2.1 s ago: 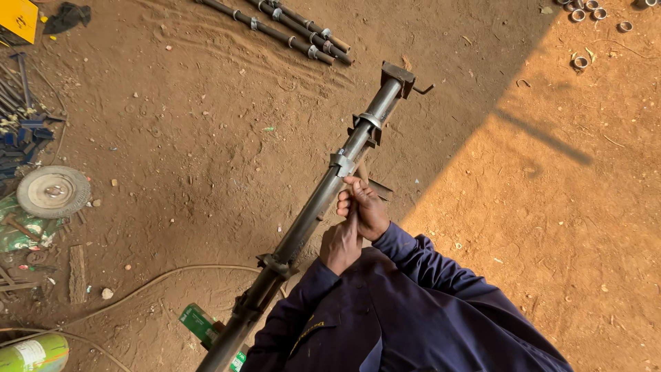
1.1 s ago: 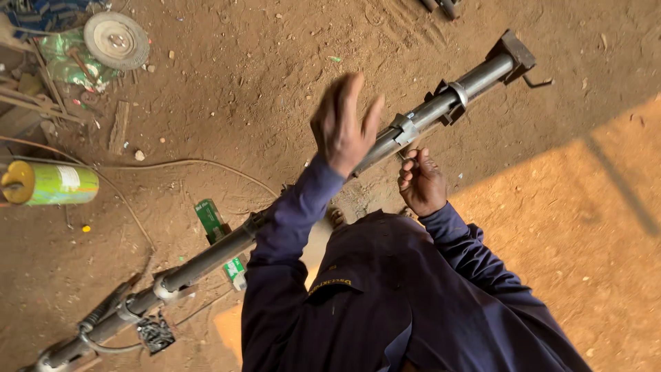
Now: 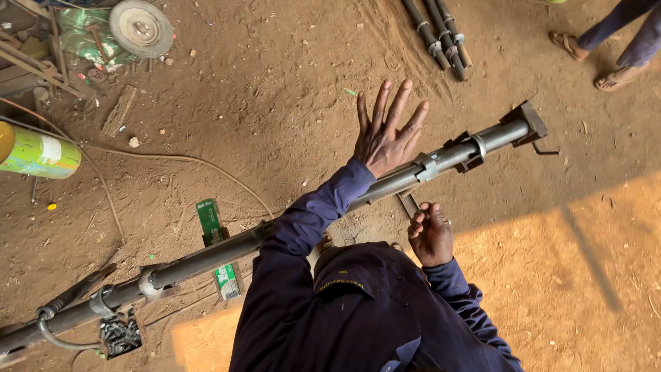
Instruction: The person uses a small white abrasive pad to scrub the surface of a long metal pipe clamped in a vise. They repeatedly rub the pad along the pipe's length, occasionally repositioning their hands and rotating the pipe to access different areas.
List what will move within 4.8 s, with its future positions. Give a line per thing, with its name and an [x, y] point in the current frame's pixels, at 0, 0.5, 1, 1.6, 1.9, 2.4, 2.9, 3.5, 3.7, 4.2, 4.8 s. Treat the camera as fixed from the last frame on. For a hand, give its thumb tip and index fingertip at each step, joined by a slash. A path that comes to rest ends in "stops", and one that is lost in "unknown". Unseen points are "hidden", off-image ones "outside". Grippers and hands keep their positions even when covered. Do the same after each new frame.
left hand: [419, 131]/[425, 104] [387, 125]/[384, 126] [393, 126]/[392, 120] [394, 139]/[389, 121] [397, 141]/[378, 108] [388, 200]/[384, 201] [400, 219]/[393, 213] [416, 241]/[422, 209] [416, 222]/[416, 214] [414, 237]/[422, 210] [411, 224]/[410, 216]
right hand: [439, 205]/[425, 207] [429, 206]/[415, 207] [429, 206]/[414, 209] [423, 206]/[409, 210] [417, 206]/[402, 209] [426, 194]/[412, 195] [421, 192]/[411, 189] [439, 176]/[436, 164] [433, 175]/[439, 161] [438, 174]/[441, 157] [439, 177]/[432, 172]

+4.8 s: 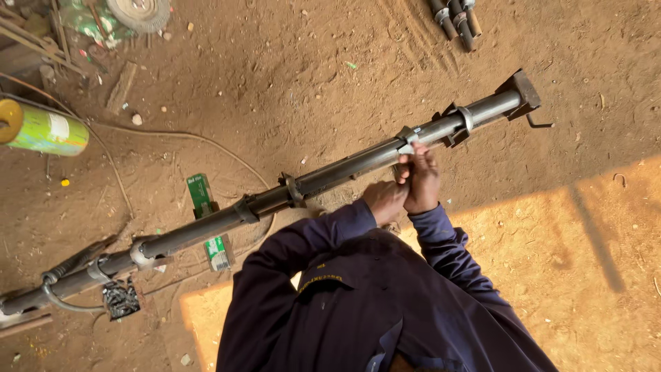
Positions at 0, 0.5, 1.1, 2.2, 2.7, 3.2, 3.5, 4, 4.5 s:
left hand: [398, 199]/[397, 191] [420, 189]/[413, 181] [415, 187]/[419, 183] [337, 187]/[345, 182] [353, 215]/[358, 193] [359, 182]/[364, 176] [368, 184]/[374, 181] [352, 186]/[360, 179] [332, 198]/[347, 196]
right hand: [423, 150]/[416, 145] [436, 165]/[429, 158] [427, 178]/[422, 167] [335, 180]/[329, 176] [364, 182]/[351, 179] [373, 167]/[356, 169] [371, 167]/[358, 167] [354, 171]/[345, 176] [342, 185]/[331, 190]

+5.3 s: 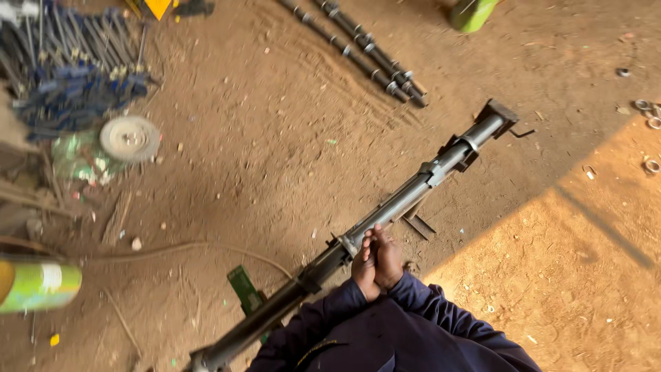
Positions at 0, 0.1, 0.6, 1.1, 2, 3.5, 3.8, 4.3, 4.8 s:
left hand: [369, 246]/[377, 240] [369, 248]/[378, 243] [381, 249]/[388, 248] [543, 287]/[598, 246] [385, 190]/[405, 170] unknown
right hand: [378, 226]/[367, 236] [380, 227]/[368, 237] [390, 234]/[380, 240] [451, 231]/[442, 234] [401, 229]/[390, 237] [434, 247]/[423, 251] [451, 209]/[440, 211] [399, 208]/[389, 202] [400, 208]/[392, 205]

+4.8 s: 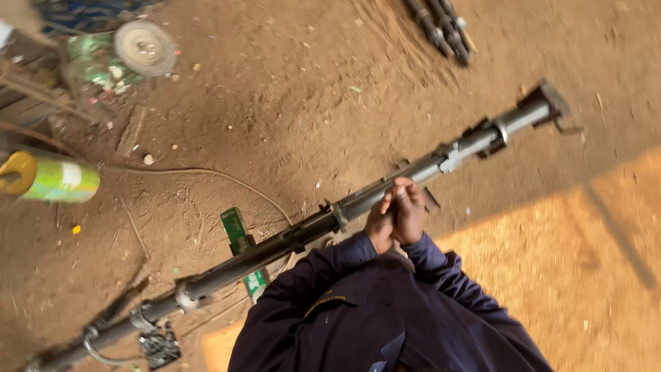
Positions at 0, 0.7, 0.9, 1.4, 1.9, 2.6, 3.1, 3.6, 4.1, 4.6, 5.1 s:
left hand: [397, 207]/[401, 200] [423, 190]/[422, 177] [422, 189]/[413, 166] [355, 195]/[348, 201] [325, 138]/[299, 99] [405, 22]/outside [397, 136]/[390, 131] [399, 198]/[406, 195] [404, 221]/[403, 205] [410, 226]/[414, 206] [403, 224]/[406, 213]
right hand: [403, 188]/[396, 182] [432, 169]/[414, 177] [449, 159]/[432, 164] [406, 208]/[392, 212] [409, 210]/[394, 215] [411, 215]/[398, 221] [426, 203]/[415, 206] [413, 192]/[402, 181] [418, 193]/[408, 186] [432, 192]/[421, 191] [423, 197]/[410, 196]

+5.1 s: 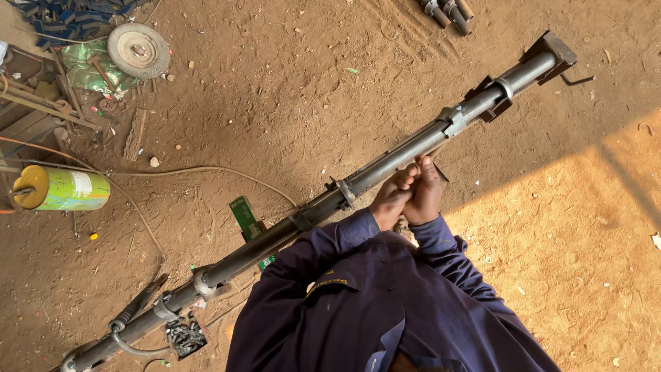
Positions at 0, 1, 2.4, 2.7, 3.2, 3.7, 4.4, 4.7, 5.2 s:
left hand: [413, 191]/[415, 180] [411, 210]/[415, 193] [445, 201]/[448, 188] [444, 206]/[445, 191] [437, 210]/[442, 193] [455, 197]/[438, 162] [507, 203]/[504, 146] [506, 202]/[499, 145] [503, 211]/[511, 156]
right hand: [431, 159]/[418, 160] [429, 181]/[417, 173] [467, 181]/[452, 174] [466, 179]/[453, 174] [464, 172]/[451, 172] [486, 166]/[454, 157] [489, 178]/[451, 149] [490, 176]/[453, 149] [494, 177]/[447, 150]

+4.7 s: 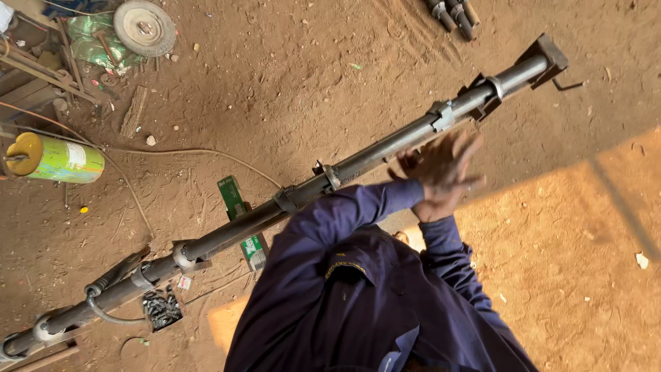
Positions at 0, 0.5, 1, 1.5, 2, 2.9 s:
small clump of greenish-brown flakes: hidden hidden hidden hidden [438, 196] [446, 218]
left hand: [482, 194]/[480, 139] [478, 203]/[490, 151] [481, 203]/[488, 154] [475, 214]/[490, 165] [447, 232]/[465, 174] [396, 203]/[387, 206]
right hand: [470, 170]/[438, 142] [472, 169]/[430, 141] [477, 179]/[440, 150] [476, 177]/[433, 155] [482, 187]/[450, 160] [479, 200]/[456, 191]

